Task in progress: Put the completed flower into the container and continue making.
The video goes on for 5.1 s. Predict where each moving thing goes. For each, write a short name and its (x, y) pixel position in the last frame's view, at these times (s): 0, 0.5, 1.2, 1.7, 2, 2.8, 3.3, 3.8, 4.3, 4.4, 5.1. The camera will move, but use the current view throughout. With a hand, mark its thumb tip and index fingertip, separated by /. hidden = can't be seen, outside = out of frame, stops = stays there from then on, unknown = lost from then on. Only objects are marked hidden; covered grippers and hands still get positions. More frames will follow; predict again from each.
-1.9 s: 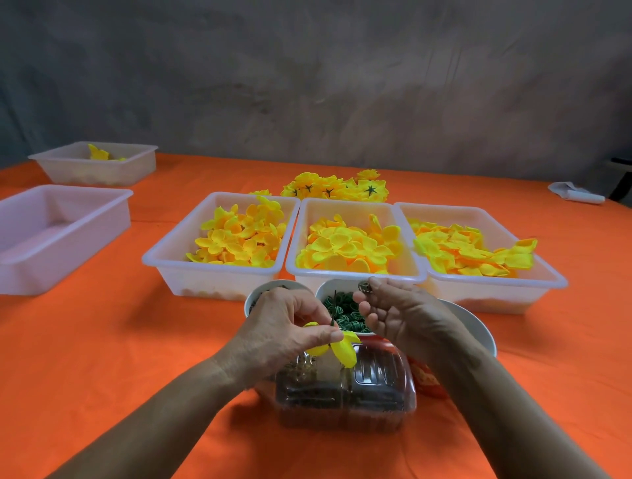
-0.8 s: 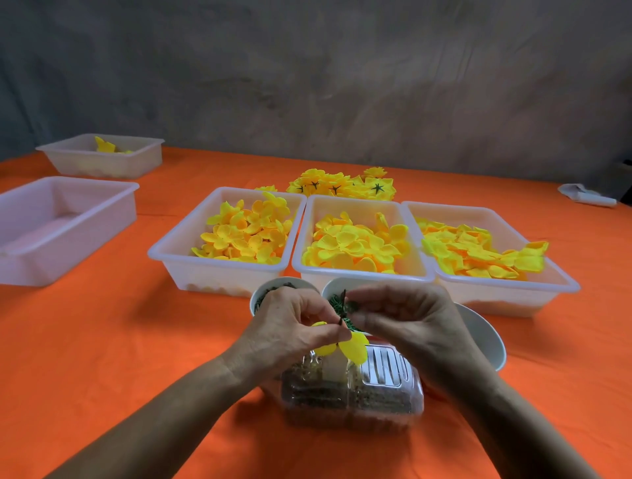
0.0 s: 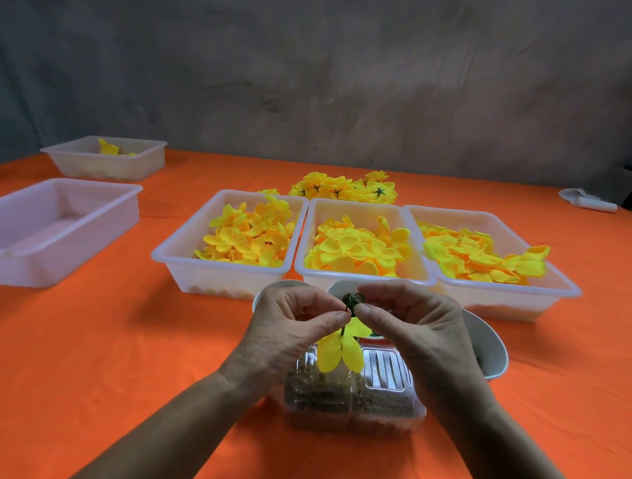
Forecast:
small green plastic ring: (352, 300) (349, 294) (346, 300) (347, 299) (347, 301) (347, 302) (346, 302) (344, 300) (340, 324) (338, 327) (342, 333)
left hand: (350, 318)/(348, 314) (355, 316)/(347, 312) (353, 311)/(344, 310) (354, 311)/(345, 309) (355, 313)/(342, 311) (357, 318)/(347, 314) (340, 304)/(344, 308) (338, 290)/(342, 293) (336, 314)/(336, 321) (336, 320)/(333, 329) (337, 321)/(341, 321)
right hand: (359, 314)/(354, 295) (352, 307)/(349, 286) (341, 313)/(347, 294) (342, 308)/(349, 291) (345, 314)/(348, 297) (339, 315)/(346, 299) (340, 312)/(345, 296) (341, 309)/(345, 293) (332, 322)/(335, 313) (329, 329)/(334, 321) (352, 330)/(346, 320)

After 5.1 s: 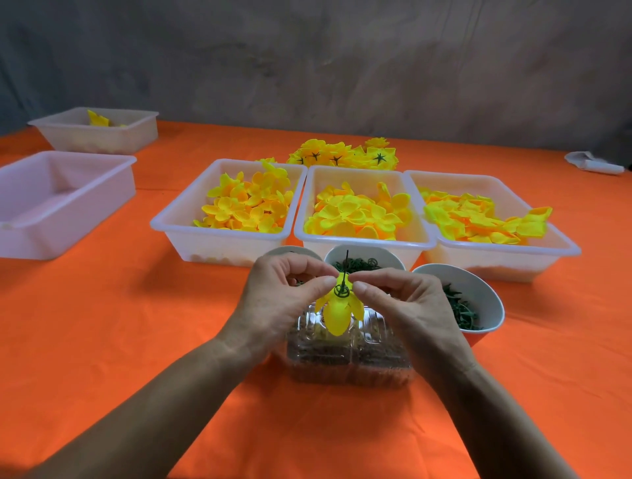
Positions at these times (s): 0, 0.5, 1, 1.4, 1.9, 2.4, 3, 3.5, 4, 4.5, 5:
yellow four-lobed fabric petal: hidden hidden hidden hidden hidden hidden (357, 211) (362, 212) (369, 213) (369, 217) (353, 217)
left hand: (337, 279)/(340, 278) (342, 295)/(343, 287) (335, 288)/(339, 279) (347, 295)/(342, 290) (345, 294)/(341, 289) (349, 289)/(347, 285) (347, 293)/(343, 291) stops
right hand: (352, 287)/(346, 278) (340, 294)/(342, 288) (356, 286)/(352, 280) (343, 295)/(343, 292) (366, 220)/(364, 217) (364, 223)/(358, 228) (370, 206)/(373, 207) (371, 203)/(375, 205) (370, 220)/(373, 220) (371, 220)/(383, 230) (353, 223)/(342, 203)

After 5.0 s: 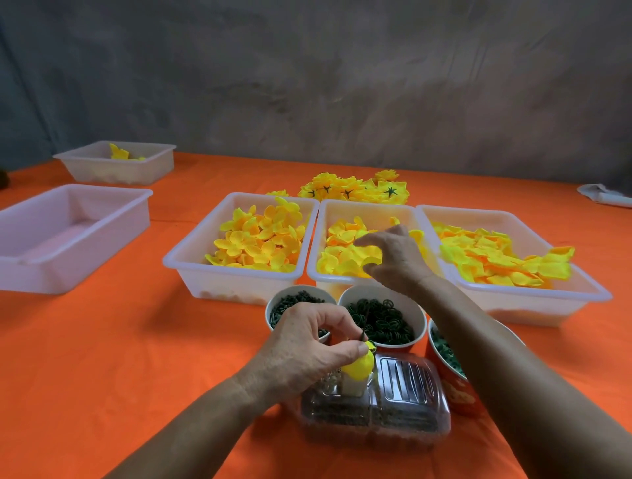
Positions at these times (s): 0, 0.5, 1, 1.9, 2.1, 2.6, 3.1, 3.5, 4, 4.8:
yellow flower bud on a thin stem: (359, 361) (359, 364) (363, 367) (366, 377) stops
yellow four-lobed fabric petal: (367, 256) (372, 236) (372, 244) (370, 252) (372, 255) (378, 259) (369, 282) (366, 298) stops
left hand: (368, 347)/(363, 344) (368, 347)/(362, 342) (365, 354)/(367, 342) (366, 247)/(362, 241) (365, 252)/(371, 251) (371, 255)/(367, 247) (370, 285)/(362, 275) (364, 293)/(361, 294) (373, 302)/(365, 300) (370, 307)/(365, 305)
right hand: (367, 263)/(355, 241) (375, 235)/(380, 236) (381, 244)/(386, 237) (386, 256)/(378, 243) (381, 260)/(375, 249) (390, 266)/(372, 248) (369, 281)/(365, 268) (363, 297)/(359, 286) (366, 302)/(367, 292) (364, 305)/(364, 293)

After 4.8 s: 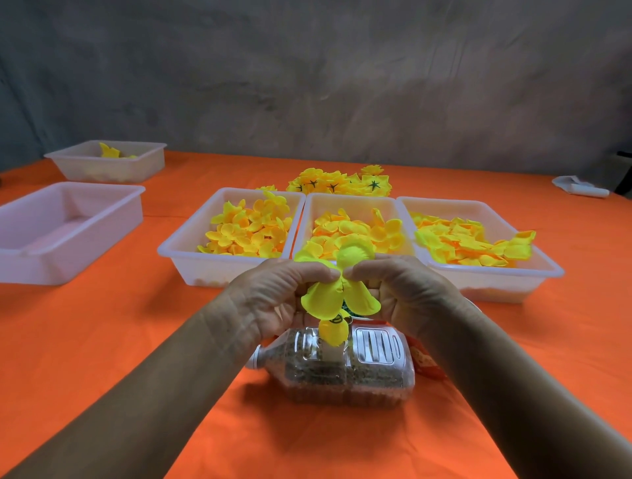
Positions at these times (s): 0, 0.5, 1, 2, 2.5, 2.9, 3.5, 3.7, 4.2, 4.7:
yellow four-lobed fabric petal: (341, 276) (341, 279) (338, 296) (335, 307) (334, 310) (334, 315) (339, 323) stops
right hand: (338, 278)/(338, 268) (338, 279)/(332, 268) (337, 290)/(336, 283) (338, 303)/(340, 301) (338, 311)/(340, 306) (337, 317)/(338, 308) (335, 319)/(335, 311) (336, 319)/(337, 311) (355, 257)/(359, 251) (325, 245)/(315, 233)

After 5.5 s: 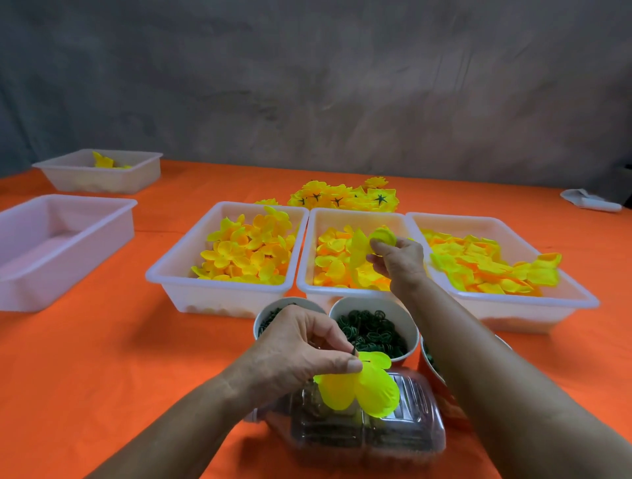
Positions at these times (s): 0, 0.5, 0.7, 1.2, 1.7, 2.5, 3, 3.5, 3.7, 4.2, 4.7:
yellow four-lobed fabric petal: (358, 381) (362, 387) (361, 388) (360, 392) (372, 420) stops
yellow four-lobed fabric petal: (368, 246) (391, 224) (375, 230) (386, 277) (364, 278) (357, 292) (349, 287) (358, 315) (360, 315) (357, 326) (355, 334)
left hand: (365, 370)/(357, 361) (366, 375)/(356, 363) (369, 375)/(358, 364) (348, 367)/(354, 336) (376, 278)/(366, 269) (360, 290)/(359, 283) (344, 278)/(353, 278) (357, 301)/(361, 314) (356, 303)/(363, 319) (359, 318)/(373, 328) (352, 328)/(356, 329)
right hand: (369, 242)/(373, 238) (393, 228)/(391, 226) (388, 230)/(385, 228) (401, 270)/(401, 253) (382, 273)/(375, 233) (355, 296)/(349, 277) (347, 290)/(351, 278) (353, 315)/(357, 279) (354, 314)/(360, 279) (355, 323)/(366, 304) (354, 332)/(354, 322)

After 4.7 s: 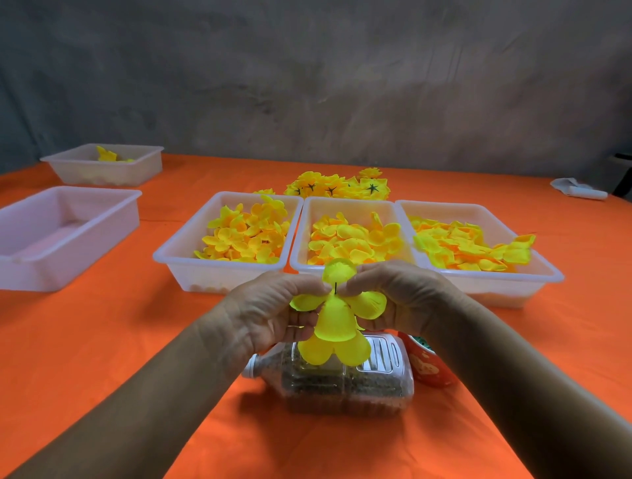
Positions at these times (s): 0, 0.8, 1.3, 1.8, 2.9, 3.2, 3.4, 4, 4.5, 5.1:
yellow four-lobed fabric petal: (337, 299) (336, 320) (334, 322) (332, 329) (330, 335) (331, 337) (330, 336) (334, 341) stops
large yellow fabric petal: hidden hidden hidden hidden (434, 244) (434, 244) (434, 244) (434, 244) (427, 238) (460, 237)
left hand: (333, 292)/(336, 293) (328, 313)/(323, 304) (328, 316)/(323, 309) (333, 324)/(322, 321) (348, 321)/(343, 314) (345, 322)/(339, 317) (344, 322)/(340, 318) (340, 329)/(333, 327) stops
right hand: (335, 296)/(335, 288) (333, 317)/(333, 308) (338, 324)/(336, 315) (335, 330)/(332, 321) (339, 325)/(342, 311) (332, 318)/(335, 313) (331, 321)/(337, 320) (400, 273)/(396, 272) (413, 246)/(430, 233) (475, 223)/(472, 227)

